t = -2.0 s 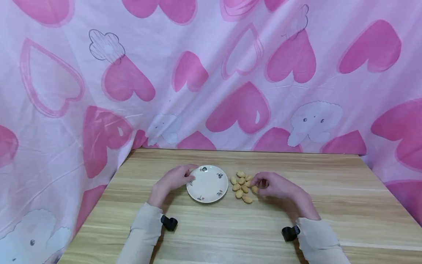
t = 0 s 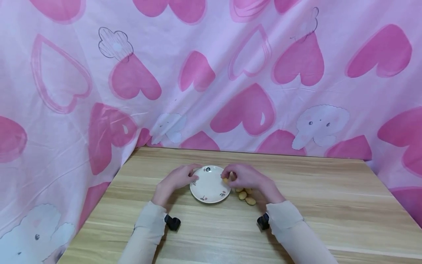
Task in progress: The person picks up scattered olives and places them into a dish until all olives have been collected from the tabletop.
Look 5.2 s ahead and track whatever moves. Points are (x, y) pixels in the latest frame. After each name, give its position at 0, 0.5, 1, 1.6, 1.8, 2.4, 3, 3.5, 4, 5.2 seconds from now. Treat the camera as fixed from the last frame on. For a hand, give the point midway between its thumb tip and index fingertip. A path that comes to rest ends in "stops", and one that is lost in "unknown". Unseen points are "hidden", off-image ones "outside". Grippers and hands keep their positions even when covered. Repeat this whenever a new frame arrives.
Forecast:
tan oval olive: (226, 181) (218, 179) (214, 180) stops
right hand: (226, 182) (218, 182) (213, 182) (216, 182) (219, 181) (228, 179) (238, 180) (247, 184) (250, 186) (255, 187)

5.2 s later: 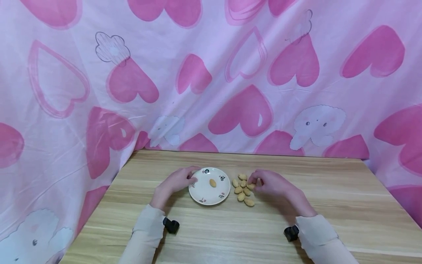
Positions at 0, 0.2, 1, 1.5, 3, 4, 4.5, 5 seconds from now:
tan oval olive: (251, 186) (250, 185) (241, 182) (233, 180) (218, 180) stops
right hand: (253, 188) (252, 187) (242, 184) (235, 182) (219, 182) (226, 180) (233, 180) (241, 179)

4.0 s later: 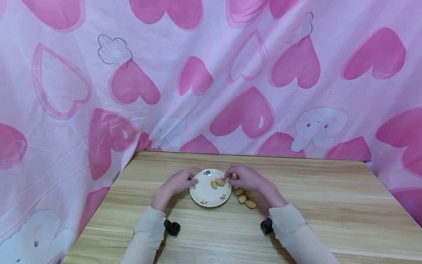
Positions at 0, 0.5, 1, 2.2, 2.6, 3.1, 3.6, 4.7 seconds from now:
tan oval olive: hidden hidden hidden (252, 181) (252, 180) (250, 179) (243, 179) (224, 185)
right hand: (227, 182) (234, 181) (242, 180) (254, 183) (254, 182) (252, 181) (244, 182) (225, 187)

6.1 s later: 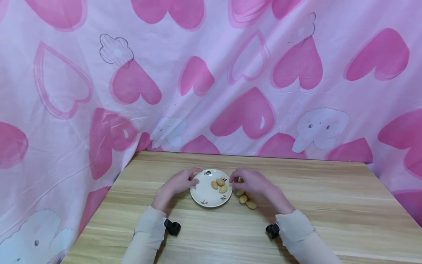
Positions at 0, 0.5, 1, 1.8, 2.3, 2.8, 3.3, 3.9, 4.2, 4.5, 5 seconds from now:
tan oval olive: (244, 179) (244, 179) (244, 179) (244, 179) (245, 179) (245, 179) (239, 182) (226, 188) (221, 190) (216, 192) (215, 194)
right hand: (231, 186) (241, 183) (245, 180) (247, 180) (247, 180) (247, 179) (240, 183) (225, 190) (220, 192) (216, 194) (216, 197)

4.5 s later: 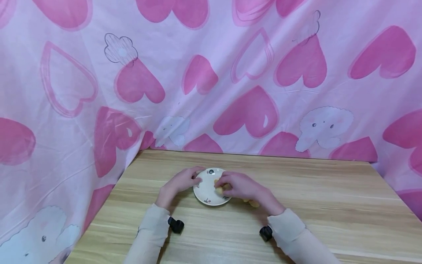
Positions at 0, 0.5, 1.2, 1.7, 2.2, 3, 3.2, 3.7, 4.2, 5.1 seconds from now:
tan oval olive: (239, 185) (239, 185) (239, 185) (239, 185) (240, 183) (239, 182) (238, 181) (231, 183) (225, 187) (212, 192)
right hand: (219, 193) (219, 195) (230, 189) (238, 183) (239, 184) (238, 184) (237, 183) (232, 184) (224, 188) (212, 194)

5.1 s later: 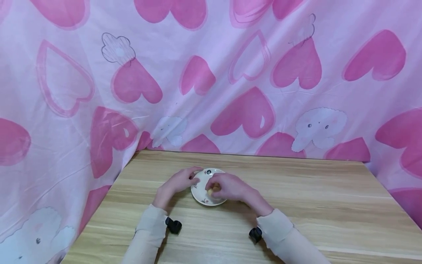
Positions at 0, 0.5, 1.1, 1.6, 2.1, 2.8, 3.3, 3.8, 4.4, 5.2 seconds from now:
tan oval olive: hidden hidden hidden hidden hidden (242, 185) (242, 185) (240, 183) (230, 176) (215, 176)
right hand: (210, 195) (208, 197) (213, 191) (226, 186) (239, 184) (243, 184) (243, 186) (240, 183) (231, 178) (215, 176)

